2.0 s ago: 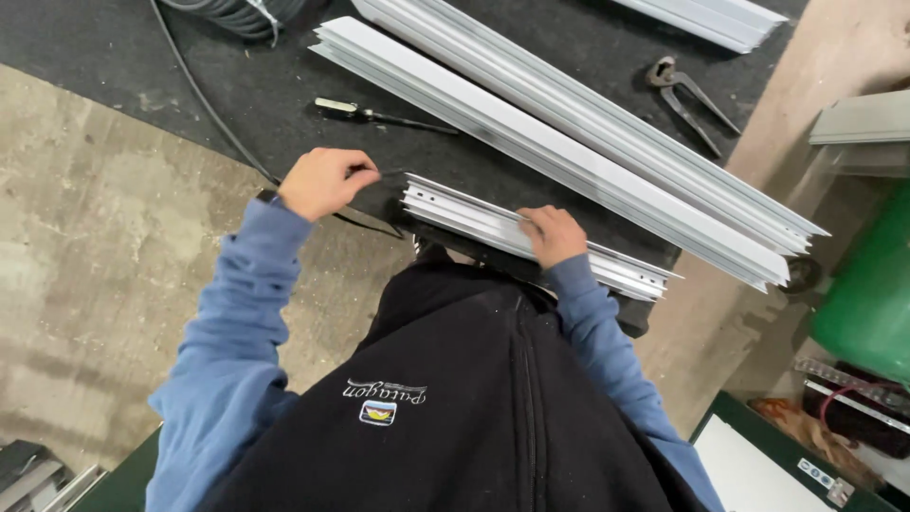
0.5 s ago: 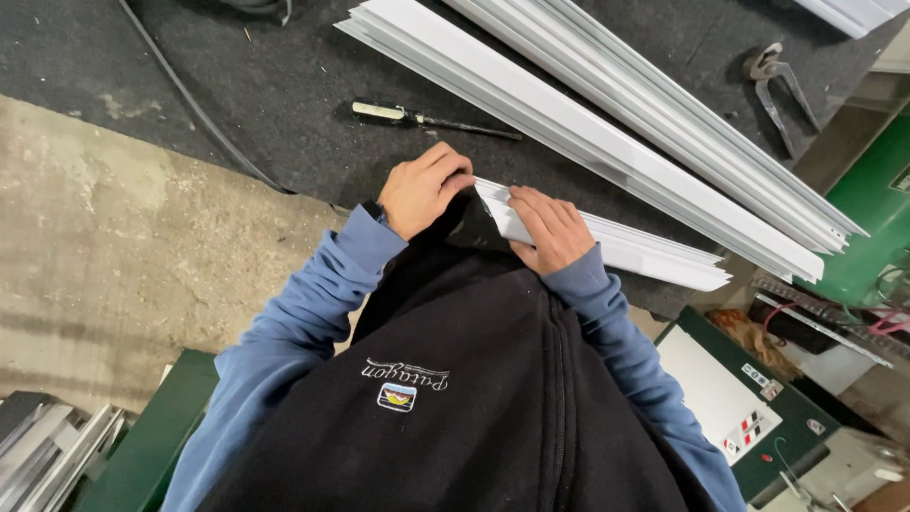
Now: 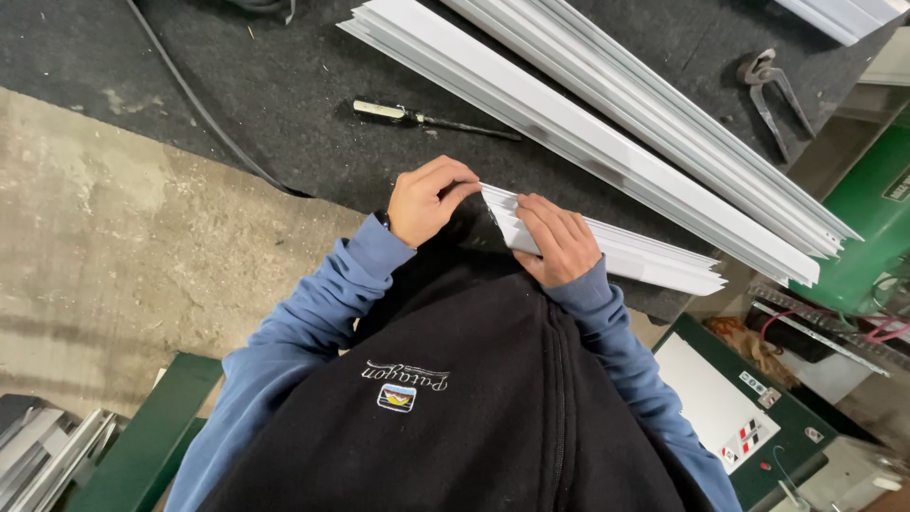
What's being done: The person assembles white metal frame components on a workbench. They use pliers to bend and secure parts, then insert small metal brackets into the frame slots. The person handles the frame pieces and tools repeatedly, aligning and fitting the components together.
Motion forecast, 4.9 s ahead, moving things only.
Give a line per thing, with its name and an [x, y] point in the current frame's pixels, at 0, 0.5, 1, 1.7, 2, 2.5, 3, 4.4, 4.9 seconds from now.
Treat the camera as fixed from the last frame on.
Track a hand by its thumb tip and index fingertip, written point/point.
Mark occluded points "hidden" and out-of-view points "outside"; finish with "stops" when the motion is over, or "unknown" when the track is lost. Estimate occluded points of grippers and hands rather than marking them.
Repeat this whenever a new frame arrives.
short white metal frame profile: [600, 245] [620, 258] [640, 273] [700, 319] [682, 304] [710, 319] [728, 311] [723, 296] [722, 299]
black rubber gasket strip: [242, 154] [235, 146] [236, 142] [234, 166] [258, 164] [264, 167] [280, 166] stops
left hand: [475, 186]/[474, 180] [485, 203]/[486, 196] [482, 197]/[477, 187] [466, 192]/[463, 178] [466, 217]/[477, 213] [480, 224]/[496, 212] [499, 206]/[498, 199] [505, 206]/[504, 201] [507, 206]/[504, 201]
right hand: [521, 244]/[523, 208] [513, 259]/[535, 231] [534, 222]/[534, 216] [531, 234]/[528, 225] [539, 220]/[535, 210] [538, 229]/[538, 215] [532, 260]/[536, 225] stops

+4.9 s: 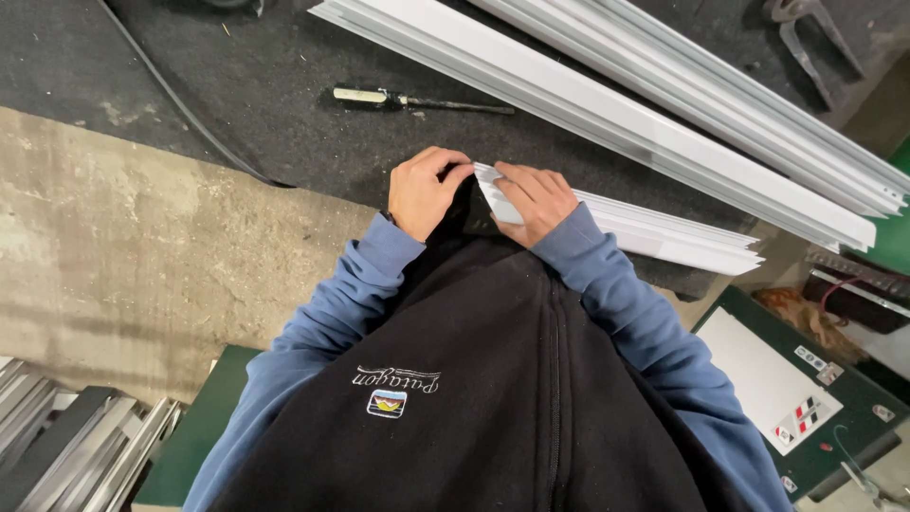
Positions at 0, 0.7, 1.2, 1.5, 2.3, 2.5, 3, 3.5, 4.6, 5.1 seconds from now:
short white metal frame profile: [614, 223] [607, 225] [607, 225] [607, 225] [607, 225] [607, 225] [607, 225] [557, 44] [585, 91] [589, 112]
screwdriver with pale handle: [419, 102] [419, 102] [419, 102] [419, 102] [523, 62] [532, 46] [521, 53] [546, 91] [588, 93] [600, 93]
black rubber gasket strip: [227, 152] [224, 154] [227, 153] [228, 140] [247, 127] [251, 119] [256, 111] [243, 81] [257, 62] [253, 48]
left hand: [468, 165]/[466, 160] [457, 163]/[458, 152] [455, 158]/[459, 154] [459, 153]/[475, 140] [457, 129]/[471, 125] [456, 122]/[475, 114] [457, 109]/[475, 107] [449, 110]/[467, 111] [492, 99]/[505, 105] [494, 99]/[517, 108]
right hand: [502, 215]/[499, 181] [504, 160]/[506, 151] [496, 162]/[499, 153] [418, 107]/[398, 90] [613, 13]/[593, 45] [622, 2]/[599, 34] [593, 93]/[568, 98] [579, 149]/[602, 140] [624, 137]/[644, 137] [634, 142]/[667, 130]

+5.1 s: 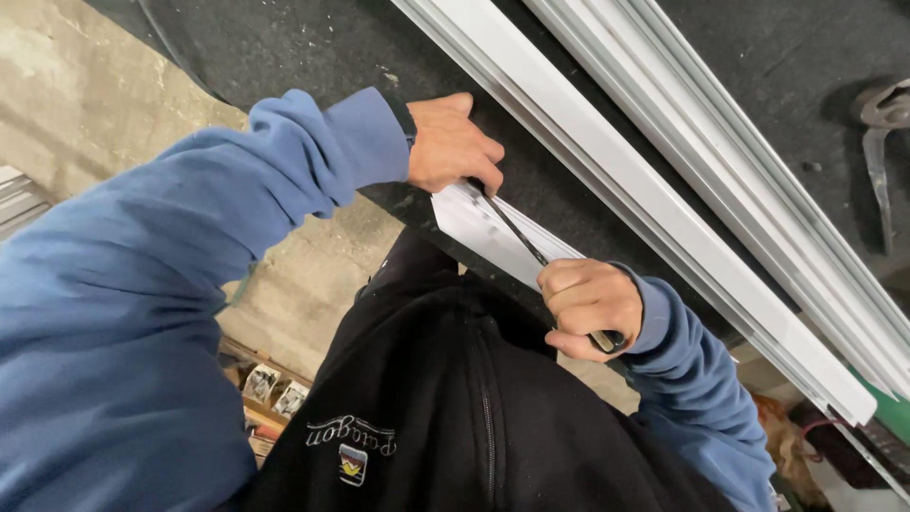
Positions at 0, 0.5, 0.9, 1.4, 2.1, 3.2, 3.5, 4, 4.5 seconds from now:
short white metal frame profile: [533, 259] [538, 260] [529, 253] [584, 330] [514, 306] [523, 298] [547, 275] [556, 296] [564, 305]
screwdriver with pale handle: [540, 259] [548, 265] [536, 254] [361, 130] [422, 151] stops
black rubber gasket strip: [171, 50] [171, 60] [193, 64] [158, 104] [120, 121] [80, 71] [93, 41] [56, 44] [83, 75]
left hand: [458, 181]/[482, 197] [462, 193]/[477, 187] [429, 171]/[442, 161] [397, 192]/[404, 170] [372, 197]/[370, 192] [400, 207]/[403, 198] [406, 225]/[408, 220] [433, 222]/[440, 221] [375, 250]/[396, 222]
right hand: [546, 334]/[587, 335] [557, 337]/[595, 338] [538, 337]/[562, 319] [356, 151]/[344, 111] [458, 282]/[451, 259] [482, 297]/[517, 300] [553, 288]/[560, 289] [554, 293]/[564, 292] [562, 305]/[565, 304]

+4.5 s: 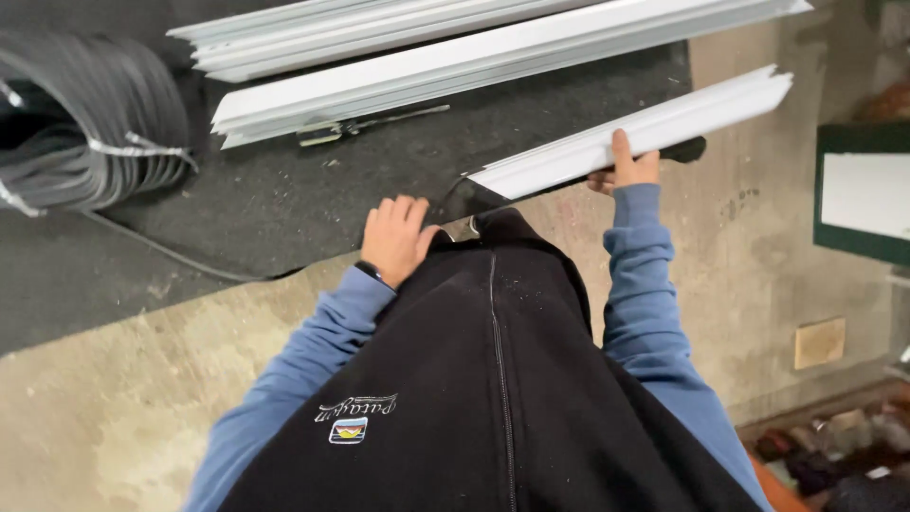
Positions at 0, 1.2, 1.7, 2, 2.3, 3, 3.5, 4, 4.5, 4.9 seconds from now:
short white metal frame profile: [628, 137] [633, 130] [586, 149] [586, 149] [552, 174] [554, 175] [546, 171] stops
black rubber gasket strip: [199, 265] [96, 93] [253, 167] [238, 190] [219, 208] stops
left hand: [436, 232]/[426, 199] [63, 260]/[60, 237] [167, 211]/[152, 190] [339, 221]/[333, 211] [425, 206]/[422, 187] [417, 202]/[422, 200] [419, 193]/[425, 177] [413, 168]/[415, 163] [413, 158]/[413, 157] [401, 168]/[408, 166]
right hand: [619, 131]/[628, 134] [622, 144]/[626, 147] [472, 141]/[466, 136] [461, 151]/[456, 136] [489, 210]/[468, 170] [499, 212]/[474, 184] [490, 197]/[470, 171] [480, 189]/[463, 165] stops

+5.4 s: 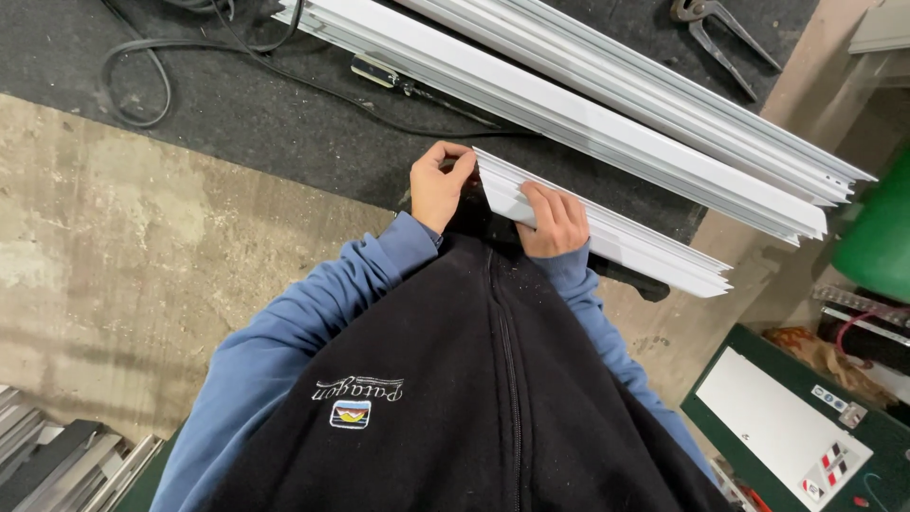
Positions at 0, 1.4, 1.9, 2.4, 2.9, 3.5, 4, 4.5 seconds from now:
short white metal frame profile: [601, 229] [596, 229] [596, 229] [597, 231] [605, 229] [609, 232] [608, 214] [518, 210]
black rubber gasket strip: [327, 94] [278, 140] [282, 140] [285, 136] [290, 136] [292, 128] [315, 152] [328, 140]
left hand: [471, 155]/[473, 152] [450, 175]/[449, 171] [453, 174]/[452, 172] [456, 176]/[455, 173] [465, 177]/[464, 175] [486, 182]/[483, 181] [494, 233]/[503, 225] [486, 214]/[500, 187]
right hand: [524, 213]/[527, 183] [501, 220]/[497, 189] [504, 219]/[500, 188] [505, 220]/[501, 190] [509, 217]/[502, 189] [500, 230]/[498, 192] [506, 174]/[504, 165] [452, 162]/[457, 155]

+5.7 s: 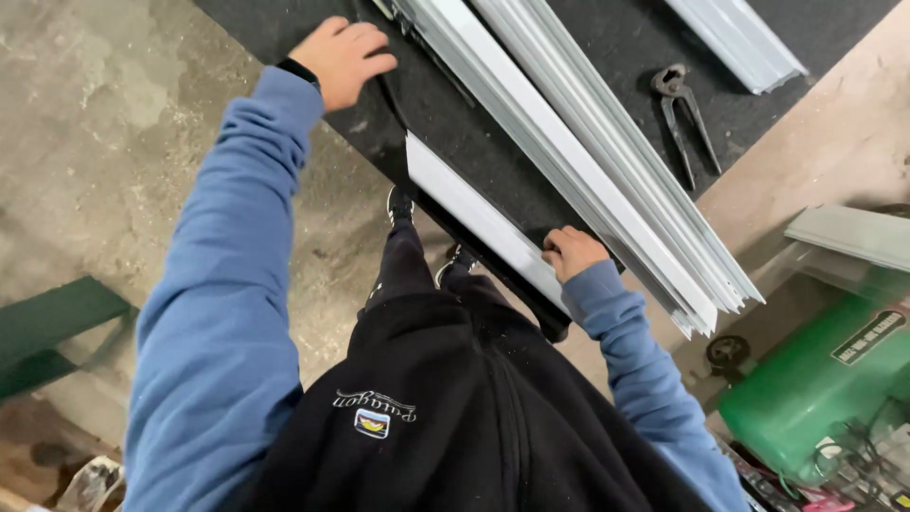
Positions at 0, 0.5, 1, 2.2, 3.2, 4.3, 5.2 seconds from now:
short white metal frame profile: [486, 222] [486, 222] [486, 222] [515, 213] [516, 210] [489, 189] [487, 203]
black rubber gasket strip: [390, 97] [343, 72] [366, 117] [537, 249] [534, 241] [538, 245] [318, 33]
right hand: [544, 255]/[550, 250] [542, 297]/[548, 290] [537, 284]/[543, 278] [552, 260]/[556, 257] [551, 260]/[555, 256] [572, 280]/[578, 276] [531, 251]/[533, 251]

